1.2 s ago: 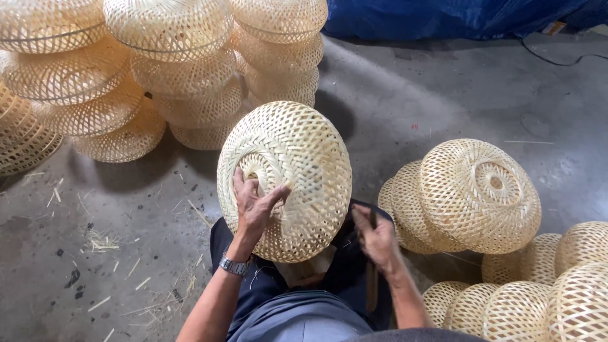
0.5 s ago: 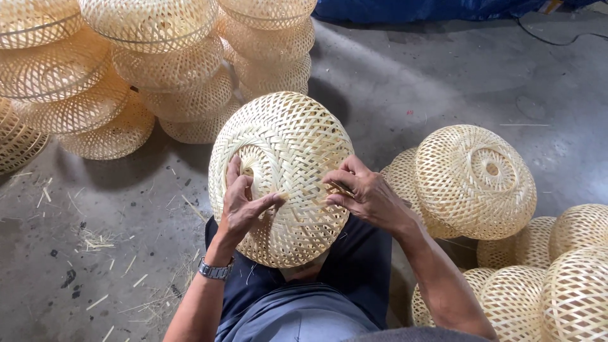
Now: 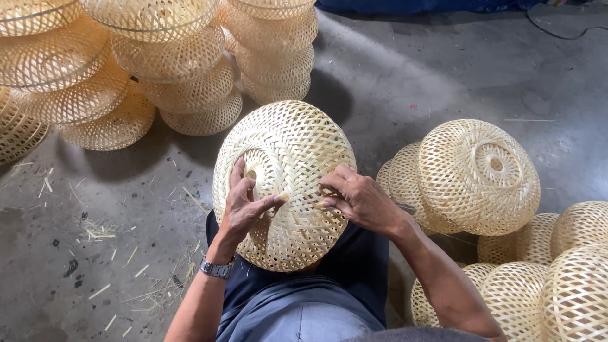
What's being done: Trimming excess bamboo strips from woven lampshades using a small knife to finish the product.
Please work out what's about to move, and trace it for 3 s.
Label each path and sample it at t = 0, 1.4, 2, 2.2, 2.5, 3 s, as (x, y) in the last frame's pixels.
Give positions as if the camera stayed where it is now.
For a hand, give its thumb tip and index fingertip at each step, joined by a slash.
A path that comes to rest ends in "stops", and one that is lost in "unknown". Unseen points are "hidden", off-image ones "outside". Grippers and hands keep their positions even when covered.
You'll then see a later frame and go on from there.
round woven bamboo lampshade: (285, 184) (250, 148) (256, 162) stops
small slender knife: (366, 200) (351, 219) (358, 192) (363, 191) (363, 193) (361, 199)
left hand: (280, 200)/(264, 190) (254, 188)/(233, 181) (257, 181)/(234, 178) (258, 184)/(236, 179) stops
right hand: (323, 204)/(321, 184) (315, 197)/(328, 164) (321, 196)/(312, 175) (323, 202)/(315, 178) (325, 210)/(313, 186) (322, 214)/(314, 192)

